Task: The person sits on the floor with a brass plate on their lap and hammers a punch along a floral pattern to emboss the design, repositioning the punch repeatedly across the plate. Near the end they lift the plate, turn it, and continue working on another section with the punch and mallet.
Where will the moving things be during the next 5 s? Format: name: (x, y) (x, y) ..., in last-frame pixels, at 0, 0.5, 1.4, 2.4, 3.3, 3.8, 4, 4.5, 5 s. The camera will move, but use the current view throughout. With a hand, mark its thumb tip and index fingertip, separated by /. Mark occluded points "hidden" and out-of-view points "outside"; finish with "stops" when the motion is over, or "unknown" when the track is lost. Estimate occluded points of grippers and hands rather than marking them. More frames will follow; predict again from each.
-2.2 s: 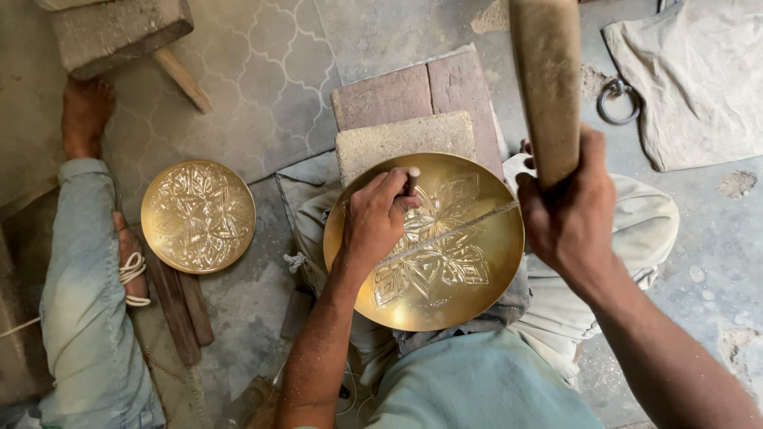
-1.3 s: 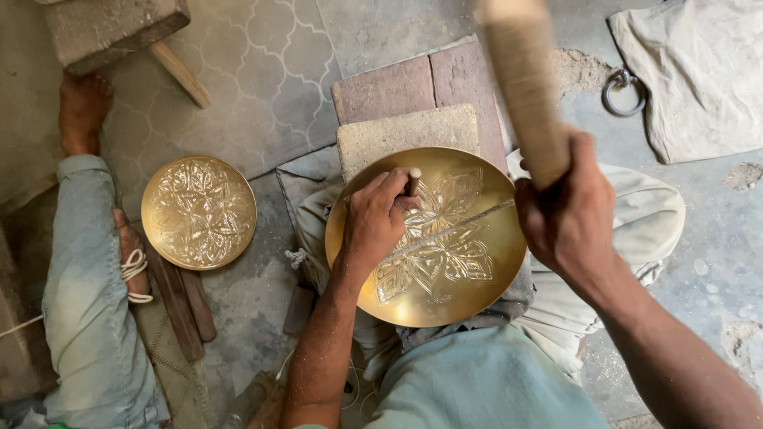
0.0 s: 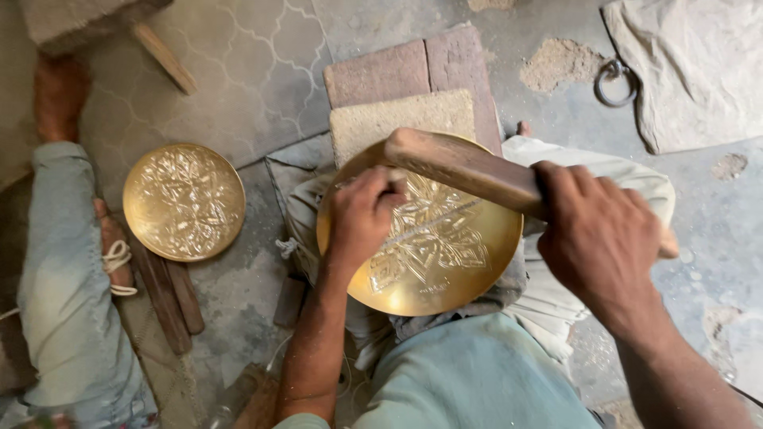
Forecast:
large embossed brass plate: (421, 224) (421, 224) (421, 224) (412, 223) (699, 329) (709, 328) outside (438, 211) (439, 200)
wooden stick mallet: (525, 191) (608, 240) (611, 228) (506, 233) stops
small metal punch: (395, 182) (271, 287) hidden hidden hidden hidden hidden hidden hidden
white knotted rope: (423, 224) (423, 224) (423, 224) (372, 169) (386, 123) (378, 132) (391, 150) (433, 149) (447, 185)
left hand: (397, 191)/(392, 181) (276, 265)/(269, 269) (330, 287)/(316, 281) (256, 153)/(258, 151) (296, 186)/(292, 187) (290, 205)/(282, 196) (322, 204)/(310, 202) (434, 148)/(415, 143) (430, 189)/(430, 183)
right hand: (560, 207)/(546, 173) (570, 243)/(583, 237) (564, 233)/(586, 221) (483, 150)/(479, 176) outside outside outside (526, 153)/(535, 183) (522, 164)/(512, 160)

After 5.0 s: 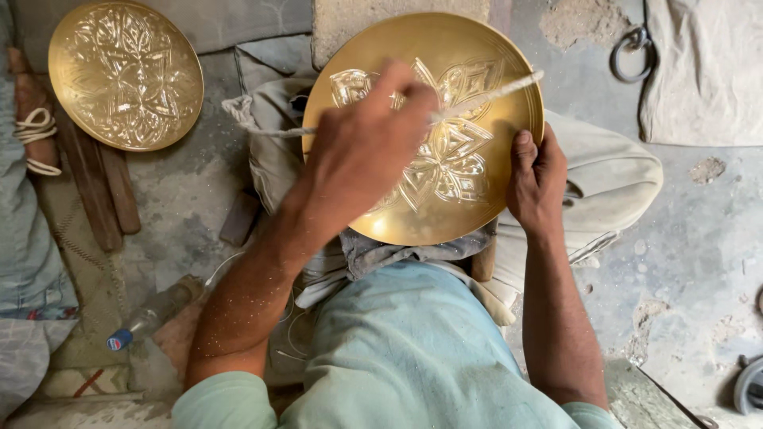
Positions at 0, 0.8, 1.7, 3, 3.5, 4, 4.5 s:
wooden stick mallet: (484, 260) (484, 260) (489, 267) (510, 111) (505, 114) (518, 115) (532, 124)
small metal punch: hidden hidden (318, 201) (407, 175) (413, 177) (415, 179) (421, 187)
white knotted rope: (435, 117) (380, 81) stops
left hand: (416, 120)/(417, 113) (260, 186)/(252, 146) (348, 208)/(317, 190) (420, 176)/(407, 166) (425, 180)/(412, 170) (428, 182)/(413, 168) (435, 188)/(422, 178)
right hand: (520, 114)/(509, 110) (538, 196)/(557, 180) (488, 173)/(480, 166) (580, 107)/(541, 71) (564, 115)/(528, 69) (584, 108)/(532, 65) (592, 111)/(544, 82)

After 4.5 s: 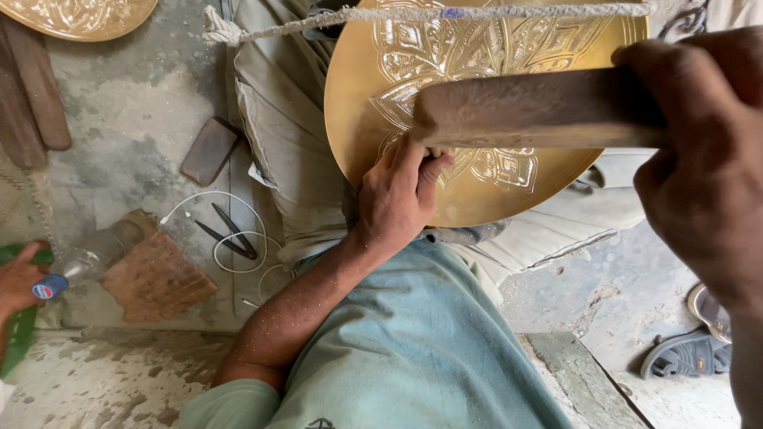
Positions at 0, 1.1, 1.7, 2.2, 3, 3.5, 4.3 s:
large embossed brass plate: (483, 81) (483, 81) (483, 81) (483, 81) (483, 81) (459, 84) (433, 90)
wooden stick mallet: (596, 110) (581, 78) (593, 142) (581, 123) (503, 267) stops
small metal punch: (435, 153) (433, 146) (436, 162) (434, 156) (418, 232) (549, 191) (528, 265)
left hand: (450, 157)/(438, 142) (452, 164)/(436, 146) (450, 172)/(436, 150) (453, 174)/(438, 157) (423, 254)/(403, 226) (303, 61)/(269, 20) (292, 160)/(262, 125)
right hand: (668, 109)/(633, 62) (667, 140)/(651, 64) (658, 160)/(629, 103) (650, 179)/(627, 104) (504, 249)/(514, 222) (564, 145)/(556, 132) (517, 223)/(520, 215)

